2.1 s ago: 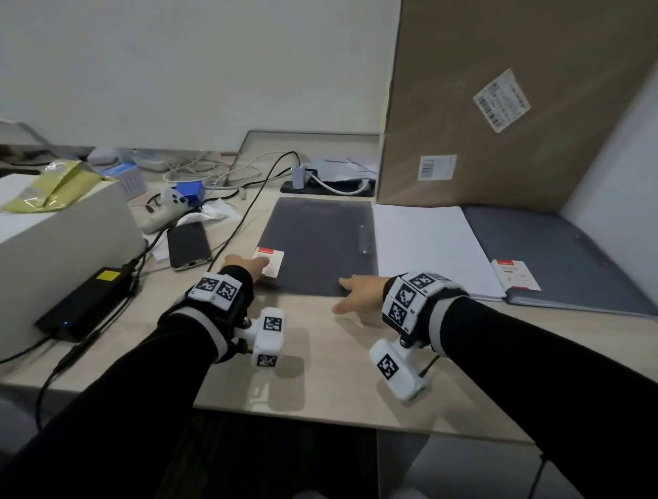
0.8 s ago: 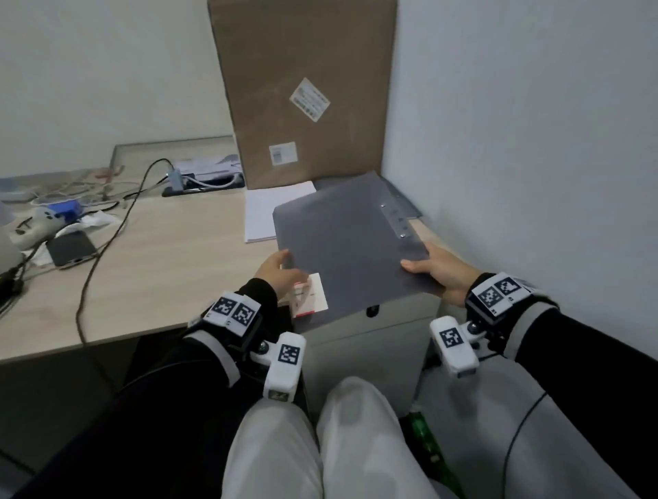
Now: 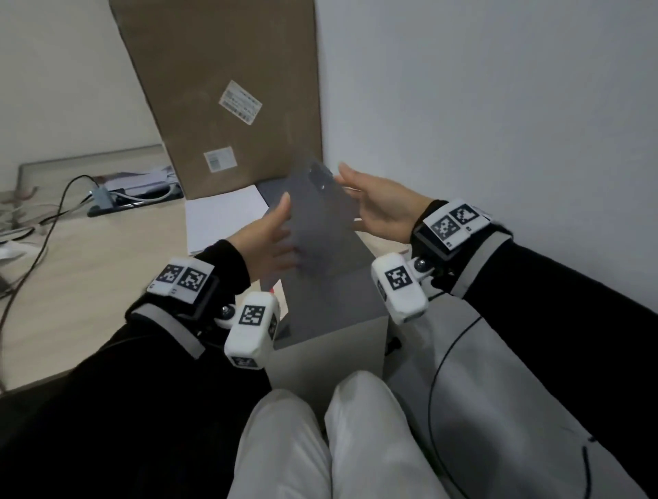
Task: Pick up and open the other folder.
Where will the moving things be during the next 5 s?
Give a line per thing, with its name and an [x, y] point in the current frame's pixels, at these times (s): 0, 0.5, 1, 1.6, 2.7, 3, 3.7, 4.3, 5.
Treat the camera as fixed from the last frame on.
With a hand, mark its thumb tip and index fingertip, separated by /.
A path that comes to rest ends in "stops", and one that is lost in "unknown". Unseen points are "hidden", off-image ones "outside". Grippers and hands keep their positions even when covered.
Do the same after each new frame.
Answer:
gray plastic folder: [321, 262] [239, 277] [262, 299] [278, 307] [278, 304] [280, 298] [289, 321] stops
left hand: [291, 196]/[305, 217] [145, 241]/[174, 230] [115, 344]/[113, 328] [124, 356]/[126, 312] [116, 285]/[126, 303] [170, 264]/[177, 263] [278, 273]/[276, 251] stops
right hand: [334, 171]/[316, 188] [193, 226]/[195, 224] [233, 293]/[244, 256] [238, 304]/[244, 270] [235, 298]/[247, 266] [281, 271]/[292, 248] [288, 253]/[295, 229] [291, 254]/[290, 236] [341, 220]/[344, 225]

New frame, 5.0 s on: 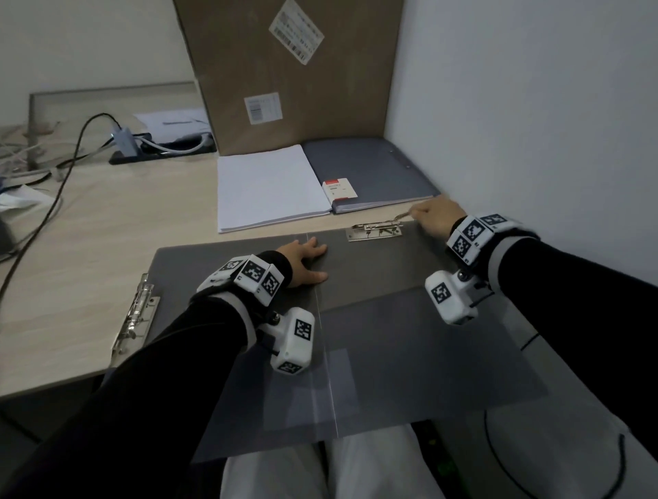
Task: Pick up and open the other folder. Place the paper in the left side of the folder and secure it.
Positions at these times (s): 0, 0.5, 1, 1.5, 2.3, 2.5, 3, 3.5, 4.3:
gray plastic folder: [327, 324] [329, 310] [321, 316] [321, 316] [321, 316] [321, 316] [321, 316] [321, 316] [353, 250]
stack of white paper: [269, 186] [269, 186] [266, 182] [266, 182] [267, 176] [250, 154] [252, 138] [242, 169] [248, 267]
left hand: [327, 275]/[326, 243] [313, 237]/[309, 225] [230, 206]/[216, 205] [229, 195]/[213, 189] [233, 186]/[227, 190] [210, 180]/[210, 170] [197, 204]/[202, 184] [207, 200]/[205, 192] [140, 282]/[142, 277]
right hand: [415, 211]/[414, 216] [384, 205]/[384, 191] [302, 207]/[304, 201] [300, 215]/[306, 217] [296, 207]/[306, 215] [292, 177]/[301, 195] [297, 143]/[290, 135] [279, 206]/[281, 192] [301, 287]/[308, 281]

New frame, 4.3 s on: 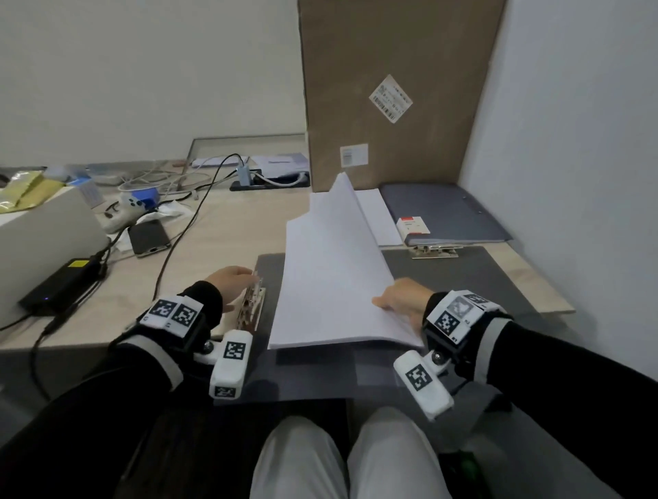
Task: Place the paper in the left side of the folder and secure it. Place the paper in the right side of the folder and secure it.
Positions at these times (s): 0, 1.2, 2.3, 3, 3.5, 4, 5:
gray plastic folder: [422, 280] [410, 294] [402, 321] [423, 286] [423, 280] [417, 278] [401, 288]
stack of white paper: [334, 278] [312, 322] [328, 329] [320, 335] [320, 335] [322, 336] [325, 347]
stack of white paper: [374, 214] [374, 214] [374, 214] [374, 214] [374, 214] [374, 214] [351, 212]
left hand: [258, 276]/[256, 274] [260, 309]/[270, 296] [281, 322]/[275, 294] [269, 268]/[259, 258] [252, 282]/[268, 284] [271, 329]/[265, 285] [306, 235]/[300, 237]
right hand: [377, 300]/[381, 298] [359, 334]/[364, 330] [334, 319]/[354, 261] [308, 344]/[313, 279] [305, 345]/[313, 279] [307, 344]/[314, 279] [376, 244]/[381, 239]

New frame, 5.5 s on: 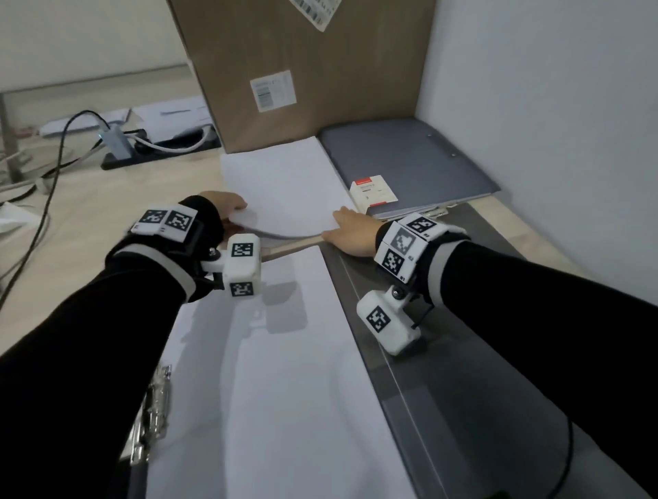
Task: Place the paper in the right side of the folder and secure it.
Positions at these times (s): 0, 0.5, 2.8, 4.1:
stack of white paper: [286, 190] [236, 134] [554, 389] outside
left hand: [248, 205]/[245, 214] [182, 229]/[179, 193] [397, 320]/[380, 306] outside/[449, 374]
right hand: [325, 227]/[336, 225] [325, 169]/[346, 170] [599, 328]/[580, 317] [576, 357]/[564, 356]

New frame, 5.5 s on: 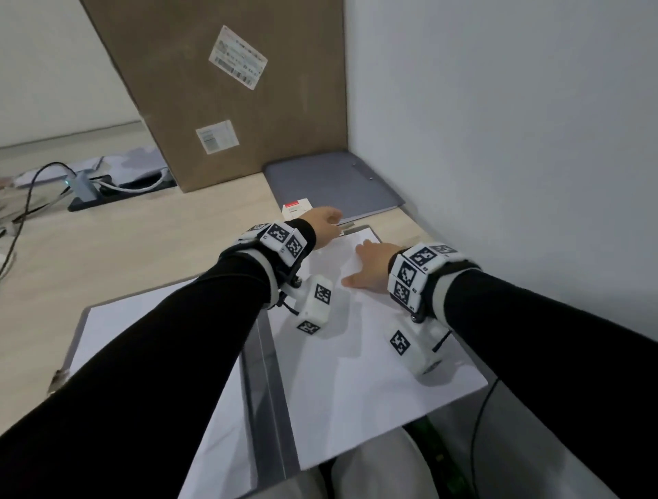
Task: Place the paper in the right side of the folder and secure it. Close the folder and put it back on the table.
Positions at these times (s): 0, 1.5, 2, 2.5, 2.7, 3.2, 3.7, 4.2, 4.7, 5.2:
gray plastic folder: [262, 365] [262, 365] [245, 406] outside outside [361, 355] [359, 357] [304, 255] [316, 182] [324, 182]
stack of white paper: [134, 324] [134, 324] [169, 376] [161, 347] [218, 315] [372, 347] hidden hidden hidden hidden
stack of white paper: [365, 350] [330, 408] [330, 408] [330, 408] [330, 408] [428, 459] hidden hidden hidden hidden
left hand: [338, 231]/[337, 217] [180, 282]/[187, 268] [39, 457]/outside outside outside/[101, 263] [281, 353]/[276, 391] [275, 361]/[279, 379] [244, 276]/[246, 285] [290, 203]/[291, 212] [311, 233]/[286, 202]
right hand: [340, 277]/[360, 250] [302, 285]/[318, 248] [222, 386]/[243, 345] outside/[72, 318] outside/[94, 274] [428, 284]/[427, 293] [445, 326]/[437, 337] [383, 245]/[397, 251] [347, 206]/[360, 186] [348, 209]/[364, 193]

